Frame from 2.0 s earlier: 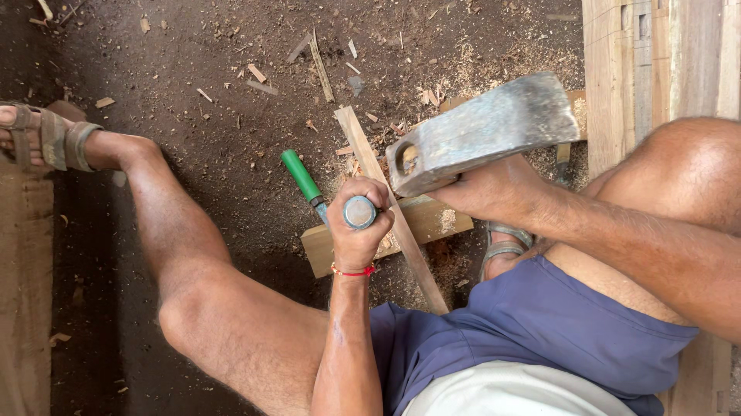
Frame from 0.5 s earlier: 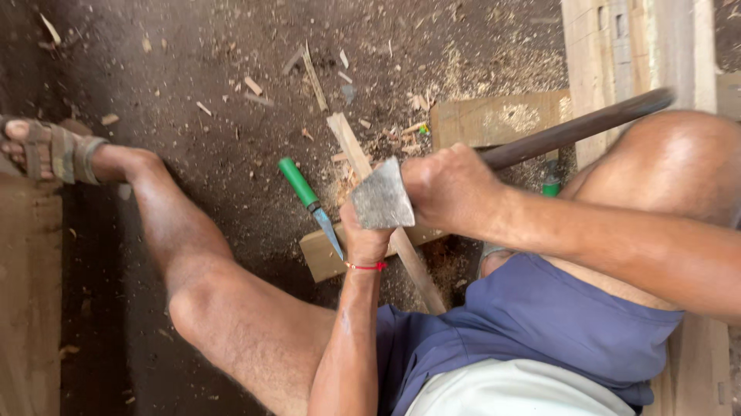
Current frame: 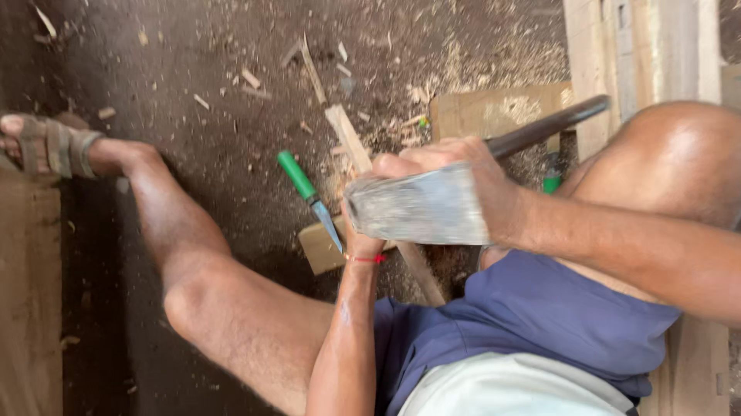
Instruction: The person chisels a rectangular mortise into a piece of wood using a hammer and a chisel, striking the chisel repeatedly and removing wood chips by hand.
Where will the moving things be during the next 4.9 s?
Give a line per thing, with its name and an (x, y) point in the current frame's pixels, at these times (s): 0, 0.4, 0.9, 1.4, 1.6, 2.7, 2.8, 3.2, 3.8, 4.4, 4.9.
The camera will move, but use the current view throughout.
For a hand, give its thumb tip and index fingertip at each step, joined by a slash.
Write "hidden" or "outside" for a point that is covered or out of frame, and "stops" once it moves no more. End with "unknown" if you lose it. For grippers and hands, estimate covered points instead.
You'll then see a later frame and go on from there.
adze-shaped hammer with dark handle: (434, 196) (439, 189) (498, 133) (516, 74) (511, 79) (443, 207) (443, 205) (466, 158) (496, 76) (493, 93) (485, 90)
wide chisel with dark green handle: hidden hidden (360, 212) (353, 214) (358, 214) hidden hidden (386, 194) (314, 157) (316, 164) (316, 164)
narrow chisel with green handle and bluish blade: (311, 200) (311, 200) (311, 200) (311, 200) (311, 200) (311, 200) (311, 200) (311, 200) (311, 200) (312, 188) (350, 176)
left hand: (398, 200)/(389, 185) (399, 189)/(393, 179) (389, 207)/(379, 201) (373, 222)/(361, 212) (380, 224)/(370, 212) (414, 202)/(402, 195) (417, 194)/(404, 185) (404, 201)/(396, 183) (314, 129)/(279, 111) (320, 173)/(296, 171) (373, 160)/(343, 150)
right hand: (403, 220)/(402, 185) (395, 212)/(415, 181) (424, 132)/(427, 107) (439, 123)/(457, 105) (436, 134)/(451, 110) (401, 196)/(407, 198) (402, 203)/(405, 187) (409, 171)/(413, 161) (431, 101)/(434, 100) (428, 114)/(428, 110) (427, 117)/(427, 114)

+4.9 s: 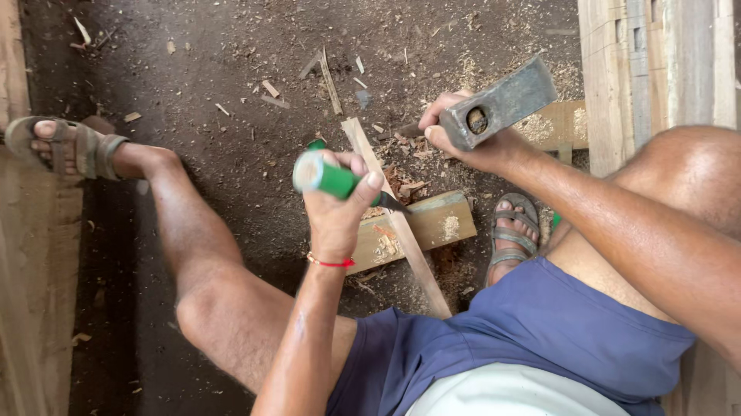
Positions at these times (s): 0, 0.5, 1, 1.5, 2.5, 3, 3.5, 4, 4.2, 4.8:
adze-shaped hammer with dark handle: (489, 112) (489, 113) (470, 124) (450, 158) (515, 74) (501, 96) (511, 192) (437, 193) (488, 215) (499, 144)
narrow chisel with green handle and bluish blade: (351, 188) (344, 196) (360, 201) (366, 214) (311, 195) (328, 190) (364, 201) (368, 205) (370, 207) (343, 242)
left hand: (378, 175)/(350, 165) (389, 186)/(374, 188) (403, 197)/(392, 195) (410, 212)/(406, 189) (372, 190)/(354, 194) (378, 196)/(364, 198) (400, 211)/(387, 205) (406, 209)/(396, 199) (405, 207)/(393, 203) (390, 197)/(373, 200)
right hand: (433, 137)/(433, 134) (430, 135)/(430, 132) (408, 152)/(418, 147) (424, 185)/(409, 158) (436, 144)/(448, 120) (445, 168)/(447, 135) (426, 200)/(428, 176) (399, 194)/(409, 180) (410, 202)/(418, 187) (434, 183)/(439, 168)

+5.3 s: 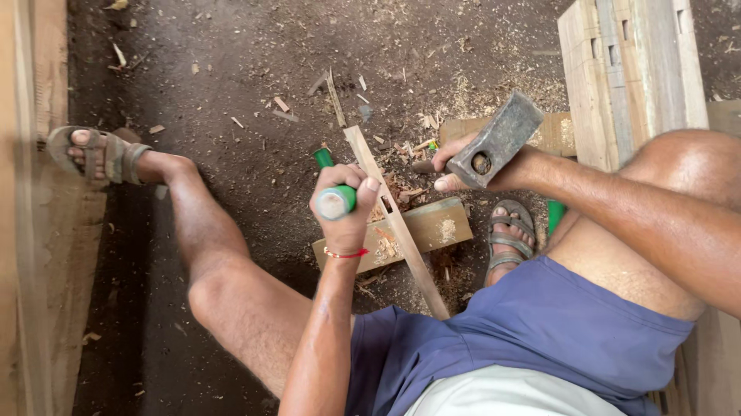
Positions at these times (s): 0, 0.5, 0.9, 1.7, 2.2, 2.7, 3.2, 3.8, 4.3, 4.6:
adze-shaped hammer with dark handle: (490, 148) (484, 148) (479, 150) (473, 159) (472, 163) (429, 211) (448, 203) (456, 182) (592, 149) (619, 128)
narrow chisel with green handle and bluish blade: (347, 200) (350, 195) (341, 213) (344, 221) (352, 225) hidden hidden hidden (368, 148) (372, 153)
left hand: (375, 182)/(357, 184) (371, 191)/(349, 176) (352, 211)/(322, 201) (351, 227)/(327, 216) (366, 223)/(338, 223) (391, 211)/(378, 205) (407, 207)/(391, 195) (412, 201)/(396, 185) (370, 108)/(360, 109) (404, 143)/(388, 140)
right hand: (438, 190)/(437, 170) (436, 195)/(436, 172) (434, 198)/(433, 175) (434, 208)/(433, 185) (436, 213)/(434, 188) (394, 209)/(394, 202) (410, 196)/(423, 191) (432, 190)/(429, 178) (503, 124)/(511, 105) (514, 124)/(518, 107)

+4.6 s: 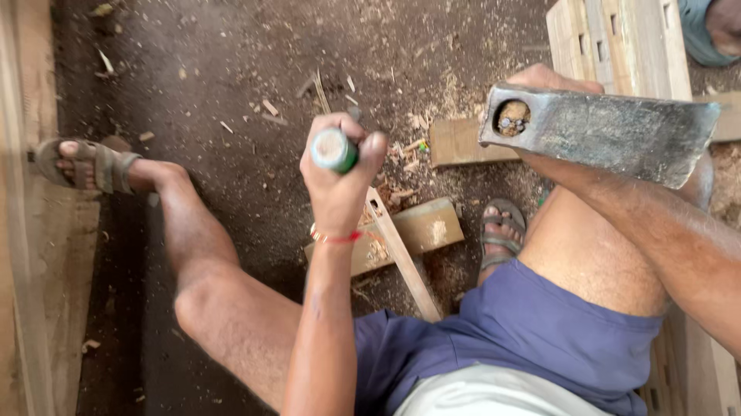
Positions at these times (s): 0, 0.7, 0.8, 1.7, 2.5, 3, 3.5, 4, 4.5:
adze-shaped hammer with dark handle: (585, 133) (563, 90) (548, 100) (449, 187) (471, 147) (486, 169) (428, 141) (422, 130) (422, 130)
narrow chisel with green handle and bluish blade: (345, 162) (340, 211) (349, 211) (374, 205) (346, 159) (323, 155) (337, 236) (332, 226) (332, 226)
left hand: (380, 152)/(364, 149) (368, 214)/(356, 208) (376, 214)/(367, 207) (404, 214)/(404, 184) (355, 136)/(348, 130) (324, 116)/(308, 109) (332, 200)/(307, 203) (394, 208)/(370, 221) (339, 190)/(342, 194)
right hand: (487, 132)/(491, 115) (478, 129)/(492, 108) (475, 137)/(482, 109) (422, 199)/(416, 183) (452, 179)/(444, 161) (469, 177)/(463, 177) (446, 157)/(428, 133) (453, 133)/(443, 129) (533, 168)/(531, 152)

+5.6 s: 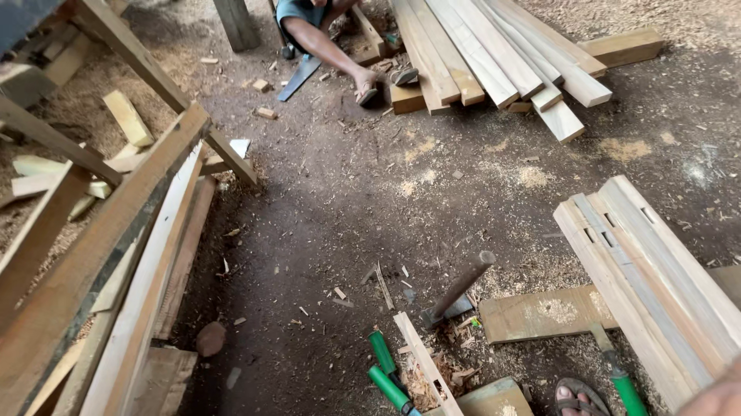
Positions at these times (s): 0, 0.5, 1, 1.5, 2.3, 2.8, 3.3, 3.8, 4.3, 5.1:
adze-shaped hammer with dark handle: (457, 295) (457, 295) (457, 295) (457, 295) (457, 295) (479, 305) (527, 270) (544, 321) (525, 319) (521, 340)
narrow chisel with green handle and bluish blade: (398, 399) (398, 399) (398, 399) (398, 399) (398, 399) (398, 399) (398, 399) (398, 399) (381, 361) (375, 324)
narrow wooden strip with mortise: (433, 376) (415, 348) (439, 376) (426, 381) (428, 368) stops
left hand: (348, 375)/(342, 371) outside outside outside outside outside outside outside/(204, 408) (375, 343)/(352, 345) (395, 323)/(392, 315)
right hand: (472, 389)/(477, 394) (435, 365)/(419, 386) outside/(454, 399) outside/(431, 399) (413, 326)/(426, 302) (510, 310)/(517, 316) (516, 275)/(523, 278) (469, 333)/(480, 335) (464, 340)/(474, 339) (458, 352)/(463, 345)

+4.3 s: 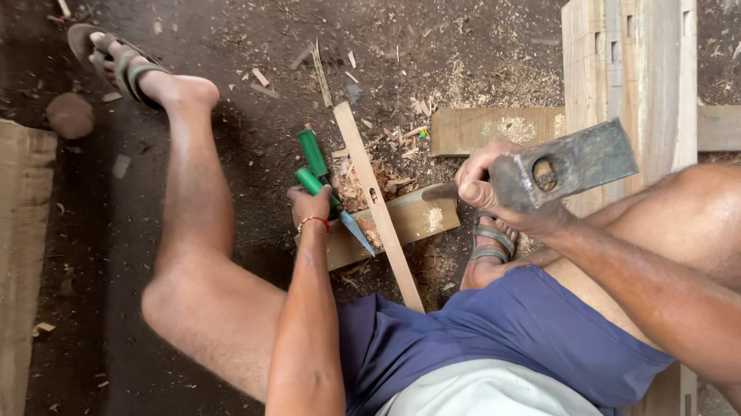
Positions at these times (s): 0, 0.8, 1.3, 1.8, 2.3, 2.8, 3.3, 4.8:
adze-shaped hammer with dark handle: (556, 170) (542, 194) (541, 182) (540, 179) (540, 172) (537, 171) (537, 175) (575, 239)
narrow chisel with green handle and bluish blade: (335, 208) (346, 175) (362, 185) (362, 198) (361, 194) (365, 192) (376, 188) (386, 219)
left hand: (327, 190)/(300, 192) (377, 173)/(371, 163) (391, 193)/(379, 177) (398, 196)/(380, 191) (398, 192)/(382, 185) (401, 192)/(384, 183) (408, 192)/(397, 180) (412, 228)/(401, 213)
right hand: (465, 194)/(472, 192) (452, 207)/(457, 199) (446, 208)/(450, 197) (446, 206)/(450, 194) (446, 202)/(450, 192) (443, 200)/(449, 191) (442, 203)/(449, 193) (435, 188)/(431, 195)

